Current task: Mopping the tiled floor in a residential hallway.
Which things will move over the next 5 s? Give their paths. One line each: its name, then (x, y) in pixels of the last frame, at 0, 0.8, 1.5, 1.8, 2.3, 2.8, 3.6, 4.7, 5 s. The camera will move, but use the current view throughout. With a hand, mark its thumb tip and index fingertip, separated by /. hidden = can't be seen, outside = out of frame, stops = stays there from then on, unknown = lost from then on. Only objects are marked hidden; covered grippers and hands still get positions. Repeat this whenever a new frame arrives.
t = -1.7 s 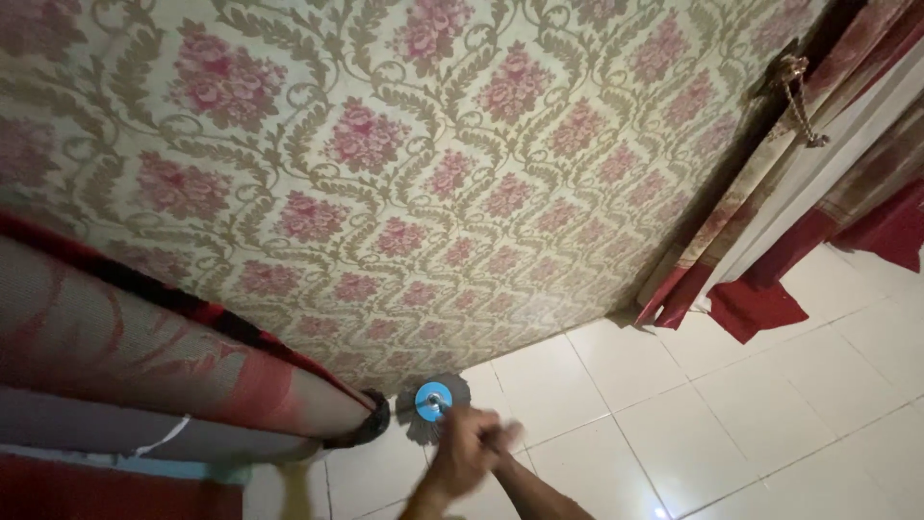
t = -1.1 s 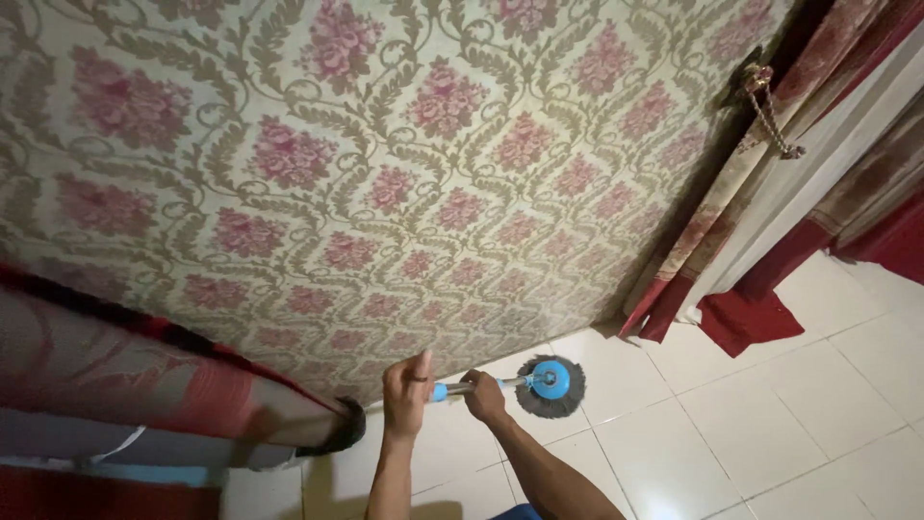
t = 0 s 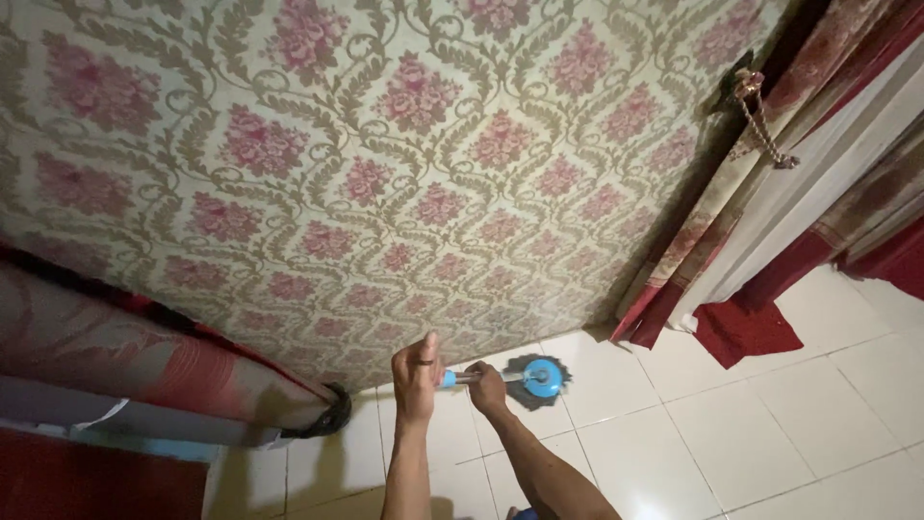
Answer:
spin mop with blue and grey head: (536, 378) (454, 376) (456, 396) (395, 407) (540, 399) (527, 393) (541, 388) (480, 473) (494, 471)
left hand: (428, 337)/(426, 373) (439, 358)/(429, 392) (399, 379)/(394, 408) (451, 406)/(425, 433) (415, 411)/(412, 447) (465, 402)/(468, 434) (489, 461)/(487, 497) outside outside
right hand: (470, 377)/(470, 372) (426, 381)/(431, 380) (426, 396)/(417, 389) (405, 420)/(410, 414) (471, 421)/(478, 417) (469, 420)/(472, 419) (495, 447)/(492, 444) outside (475, 515)/(475, 509)

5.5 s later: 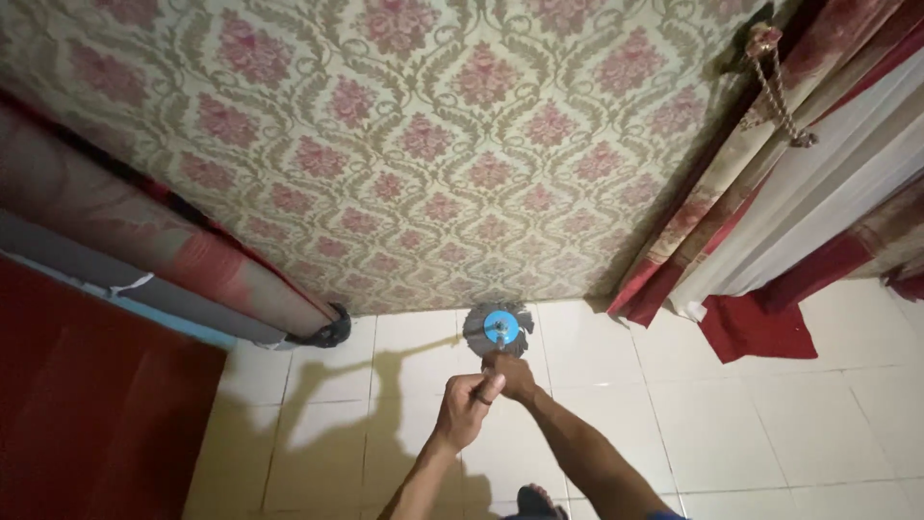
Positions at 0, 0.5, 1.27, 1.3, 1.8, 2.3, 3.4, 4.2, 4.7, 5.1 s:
spin mop with blue and grey head: (501, 329) (592, 317) (538, 338) (545, 338) (602, 371) (467, 377) (492, 384) (690, 396) (725, 369) (685, 407)
left hand: (497, 381)/(479, 410) (592, 366)/(565, 392) (621, 380)/(588, 403) (617, 380)/(586, 404) (559, 414)/(535, 443) (532, 440)/(504, 458) (579, 459)/(545, 474) (716, 378)/(699, 360) (763, 359)/(768, 346) (710, 359)/(699, 356)
right hand: (483, 376)/(488, 370) (557, 365)/(559, 360) (530, 377)/(531, 374) (532, 376)/(534, 373) (538, 403)/(541, 399) (477, 420)/(477, 404) (505, 407)/(508, 399) (654, 376)/(653, 359) (818, 331)/(800, 341) (762, 324)/(768, 353)

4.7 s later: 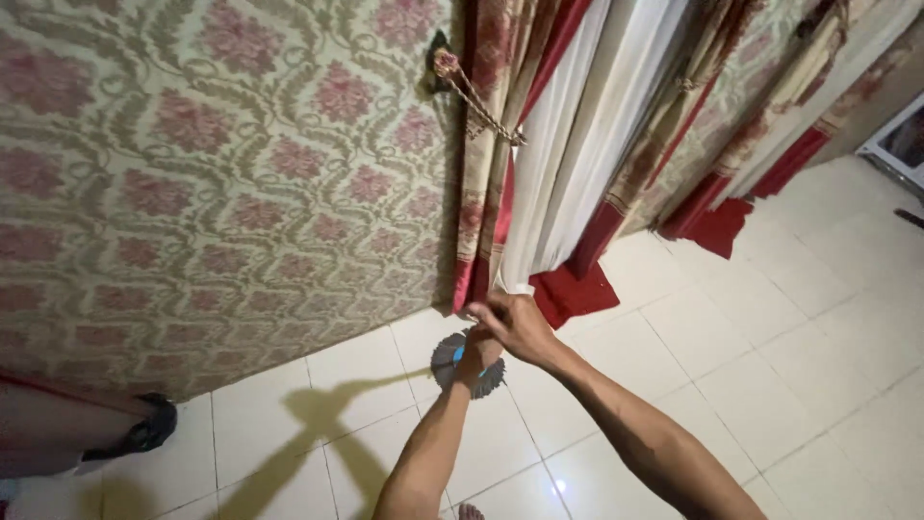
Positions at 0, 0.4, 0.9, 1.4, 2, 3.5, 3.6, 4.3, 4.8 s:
spin mop with blue and grey head: (459, 357) (431, 403) (324, 446) (364, 393) (304, 441) (448, 355) (447, 357) (466, 377) (455, 384)
left hand: (511, 334)/(513, 322) (470, 348)/(465, 348) (439, 369)/(433, 378) (438, 378)/(436, 376) (415, 380)/(413, 389) (520, 371)/(507, 385) (520, 376)/(508, 389) (527, 379)/(519, 392) (513, 361)/(507, 369)
right hand: (474, 308)/(478, 318) (432, 314)/(452, 337) (426, 320)/(438, 353) (394, 362)/(408, 383) (398, 341)/(412, 372) (533, 400)/(546, 408) (532, 394)/(545, 406) (536, 406)/(556, 413) (535, 328)/(538, 356)

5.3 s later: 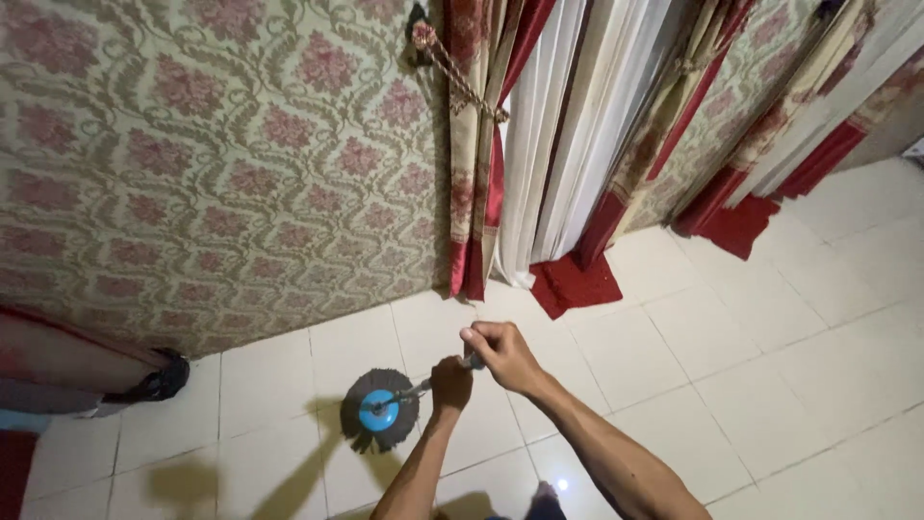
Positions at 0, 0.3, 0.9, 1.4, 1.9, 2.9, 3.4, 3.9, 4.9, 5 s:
spin mop with blue and grey head: (384, 406) (447, 371) (546, 347) (481, 383) (505, 358) outside (380, 446) outside (480, 480) (475, 495)
left hand: (465, 361)/(462, 370) (522, 356)/(519, 363) (602, 366)/(594, 372) (553, 371)/(546, 389) (569, 380)/(553, 396) (405, 518)/outside (463, 450)/(457, 468) (464, 491)/(459, 507) (544, 495)/outside (534, 507)/outside
right hand: (464, 330)/(472, 356) (522, 344)/(534, 363) (641, 351)/(646, 375) (581, 384)/(604, 397) (590, 409)/(605, 428) outside outside outside outside outside

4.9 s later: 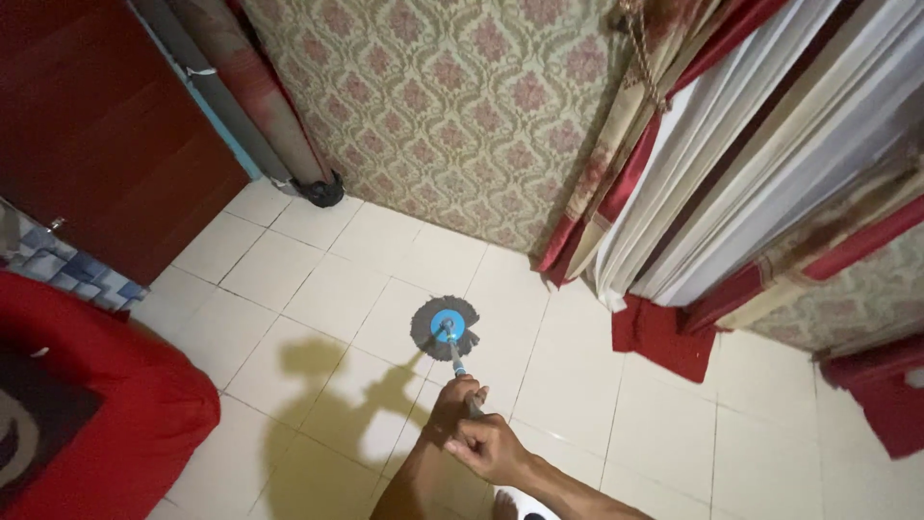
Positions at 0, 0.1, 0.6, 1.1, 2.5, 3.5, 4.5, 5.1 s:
spin mop with blue and grey head: (449, 329) (439, 333) (384, 360) (490, 373) (590, 466) (545, 465) (386, 489) (486, 483)
left hand: (487, 391)/(470, 403) (473, 393)/(456, 403) (468, 399)/(459, 406) (519, 454)/(500, 455) outside outside outside outside
right hand: (448, 443)/(474, 451) (434, 448)/(457, 454) (442, 422)/(458, 444) (469, 488)/(492, 513) outside outside outside outside

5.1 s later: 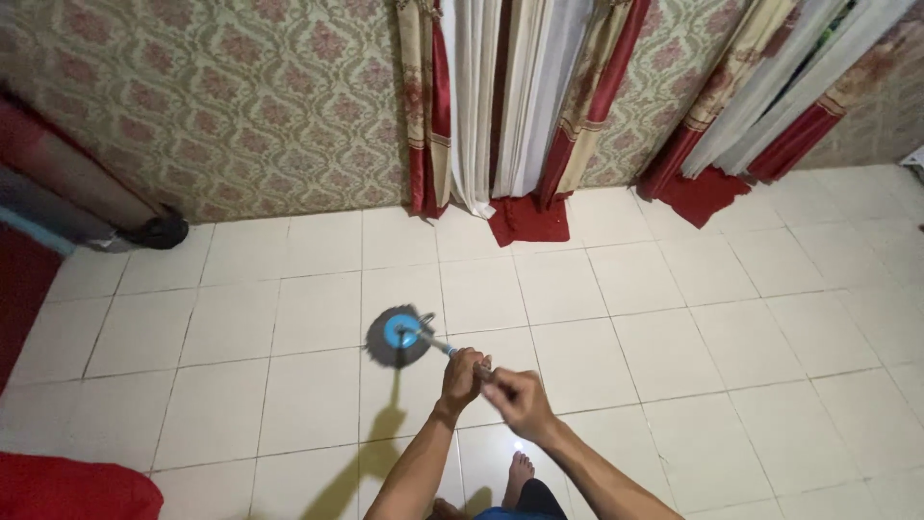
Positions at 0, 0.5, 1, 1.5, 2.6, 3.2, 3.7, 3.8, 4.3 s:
spin mop with blue and grey head: (407, 332) (463, 291) (487, 246) (504, 261) (530, 221) (524, 228) (522, 208) (535, 197) (566, 201)
left hand: (489, 361)/(480, 370) (505, 398)/(488, 370) (499, 304)/(512, 310) (518, 380)/(508, 363) (548, 279)/(531, 295) (501, 300)/(497, 309) (529, 282)/(511, 298) (539, 263)/(522, 281) (609, 229)/(591, 245)
right hand: (485, 386)/(493, 401) (473, 432)/(491, 432) (492, 308)/(497, 302) (516, 341)/(496, 321) (513, 283)/(512, 285) (495, 312)/(500, 284) (500, 275)/(502, 280) (514, 256)/(513, 260) (556, 242)/(559, 230)

